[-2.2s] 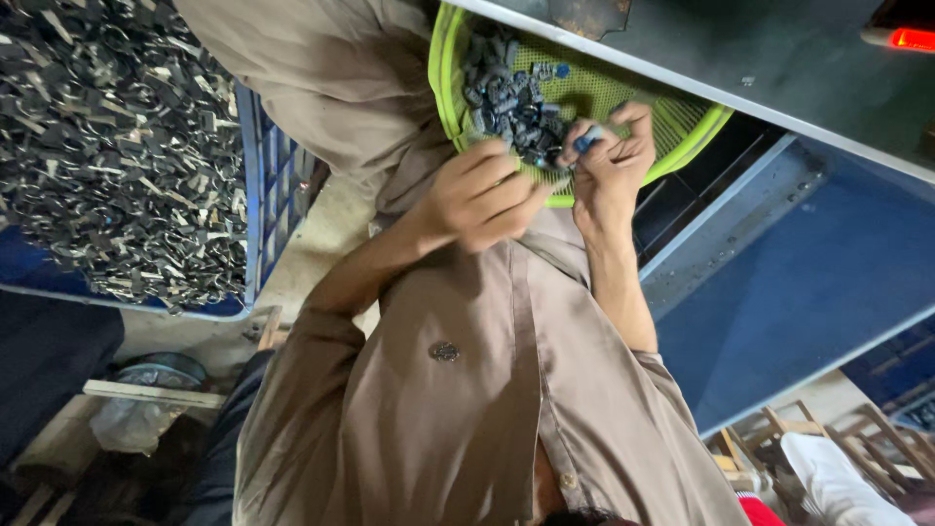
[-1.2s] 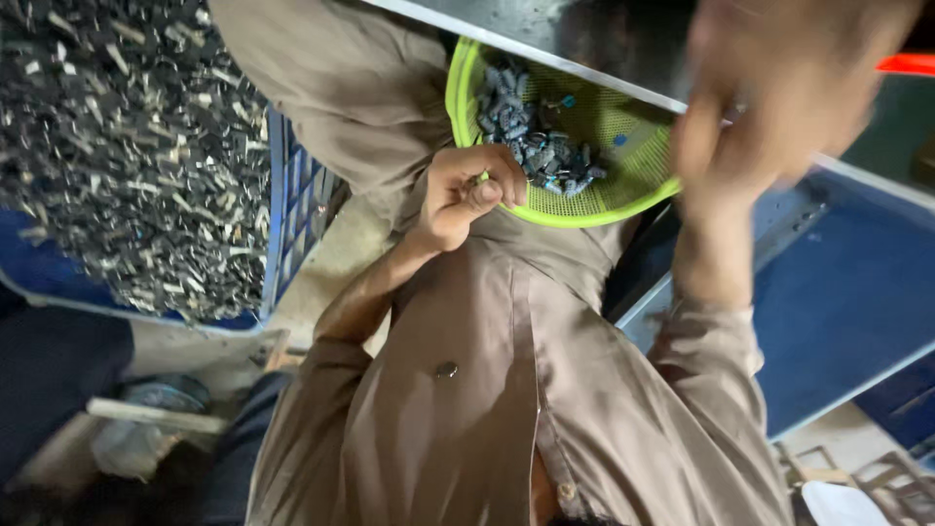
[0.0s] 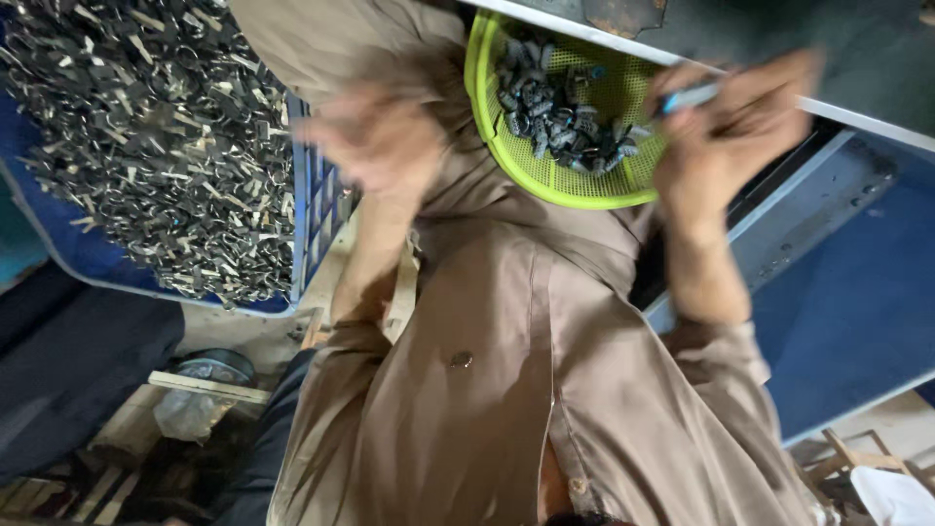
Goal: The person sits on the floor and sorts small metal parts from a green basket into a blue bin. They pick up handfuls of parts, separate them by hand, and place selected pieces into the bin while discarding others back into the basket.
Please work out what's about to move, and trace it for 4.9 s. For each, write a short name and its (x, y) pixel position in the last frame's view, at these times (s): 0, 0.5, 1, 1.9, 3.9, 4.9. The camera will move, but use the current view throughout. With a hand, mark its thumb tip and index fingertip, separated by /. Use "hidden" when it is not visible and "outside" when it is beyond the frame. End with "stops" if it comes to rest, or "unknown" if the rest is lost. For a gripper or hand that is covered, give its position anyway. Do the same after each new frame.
left hand: (409, 114)/(399, 93) (561, 126)/(569, 114) (555, 115)/(567, 96) (560, 137)/(558, 129) (539, 132)/(537, 153) (449, 176)/(447, 146)

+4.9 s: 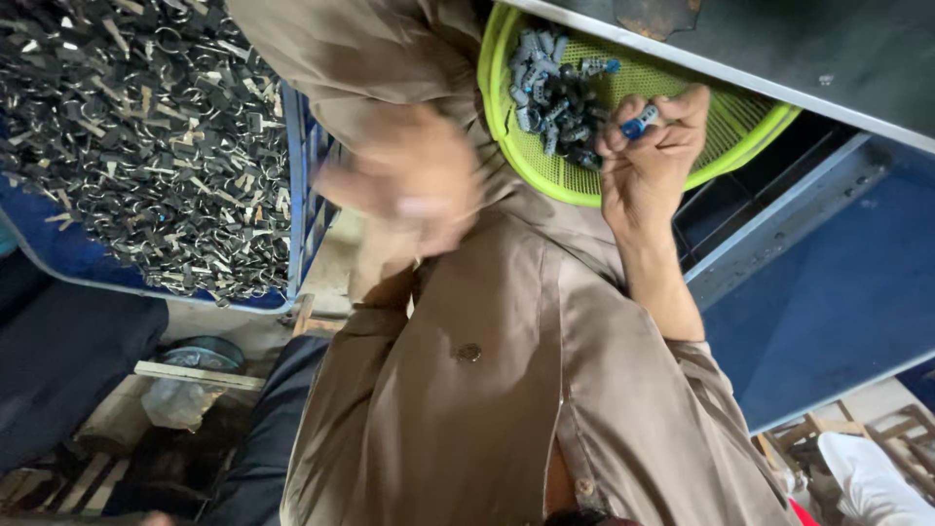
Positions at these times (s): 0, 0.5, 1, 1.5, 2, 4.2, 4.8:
left hand: (465, 184)/(463, 152) (559, 85)/(551, 73) (580, 120)/(589, 90) (580, 121)/(587, 93) (574, 128)/(580, 107) (609, 150)/(622, 130) (620, 152)/(613, 138)

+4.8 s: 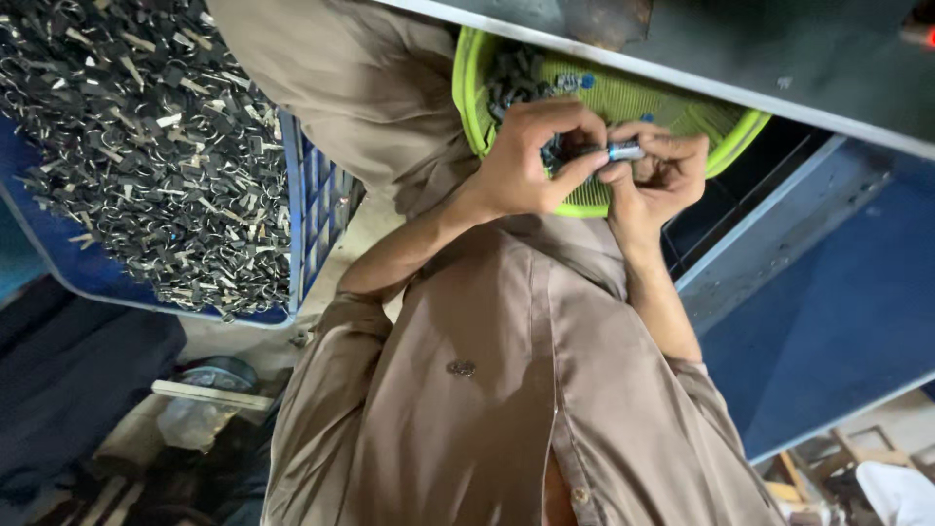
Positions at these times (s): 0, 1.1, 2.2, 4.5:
left hand: (599, 162)/(591, 149) (529, 132)/(537, 143) (414, 129)/(464, 114) (545, 151)/(559, 125)

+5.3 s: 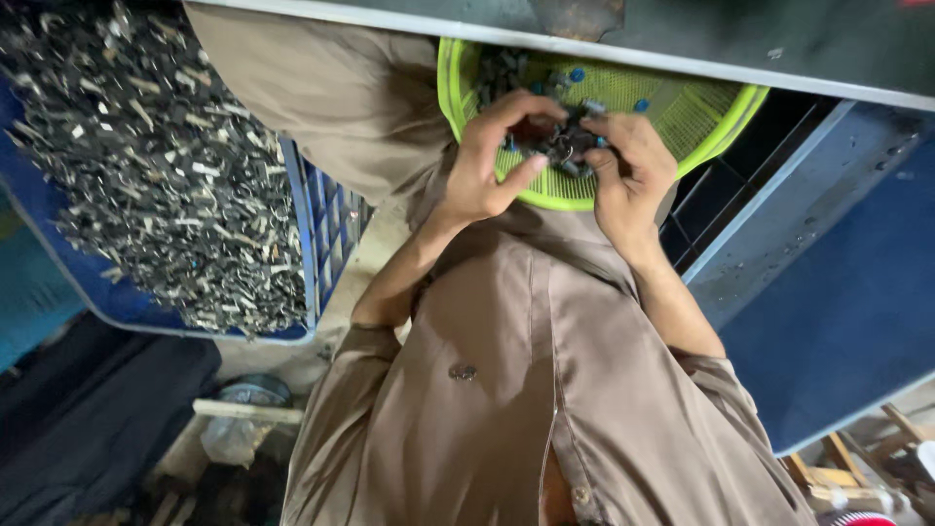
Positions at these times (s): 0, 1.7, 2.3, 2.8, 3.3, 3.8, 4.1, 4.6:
small grey part with blue cap: hidden hidden (587, 142) (684, 96) hidden hidden hidden hidden
left hand: (545, 159)/(552, 123) (503, 147)/(516, 164) (562, 157)/(556, 142) (505, 154)/(503, 153) (532, 104)/(543, 65) (539, 73)/(554, 61) (545, 106)/(562, 84) (578, 155)/(600, 123)
right hand: (591, 149)/(595, 125) (752, 27)/outside (587, 143)/(624, 131) (724, 65)/(751, 72) unknown

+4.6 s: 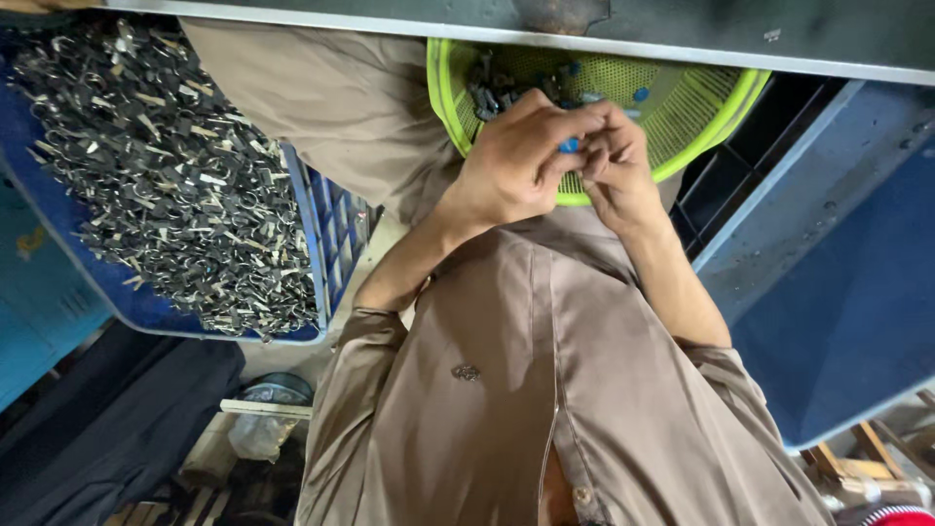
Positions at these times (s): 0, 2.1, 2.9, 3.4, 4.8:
left hand: (577, 149)/(596, 116) (610, 136)/(610, 124) (581, 152)/(597, 139) (559, 138)/(570, 118) (511, 151)/(526, 162)

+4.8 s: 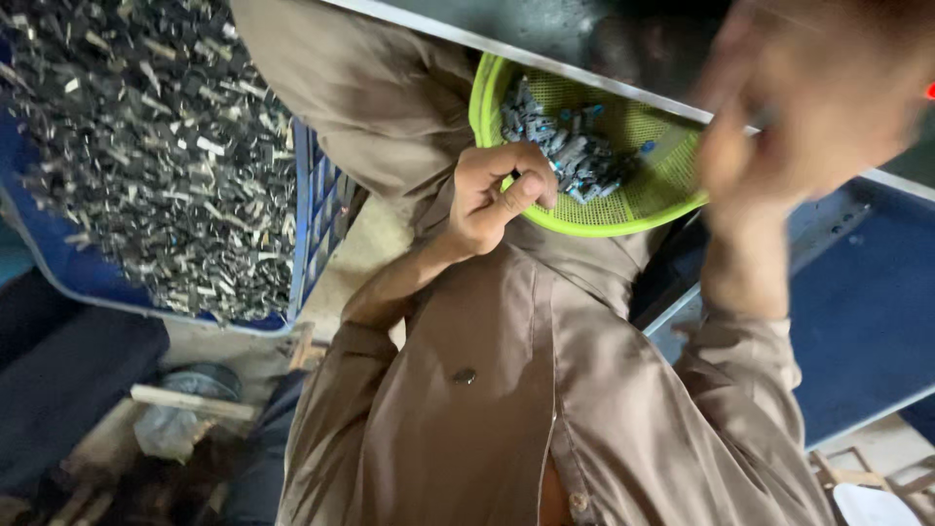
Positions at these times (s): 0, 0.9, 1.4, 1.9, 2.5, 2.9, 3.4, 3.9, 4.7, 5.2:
left hand: (534, 176)/(542, 189) (409, 248)/(419, 239) (602, 196)/(588, 179) (580, 188)/(581, 176) (573, 204)/(571, 177) (574, 191)/(576, 178) (544, 159)/(554, 148) (527, 162)/(529, 188) (553, 200)/(554, 183) (575, 198)/(576, 178)
right hand: (668, 101)/(690, 86) (600, 158)/(635, 151) unknown

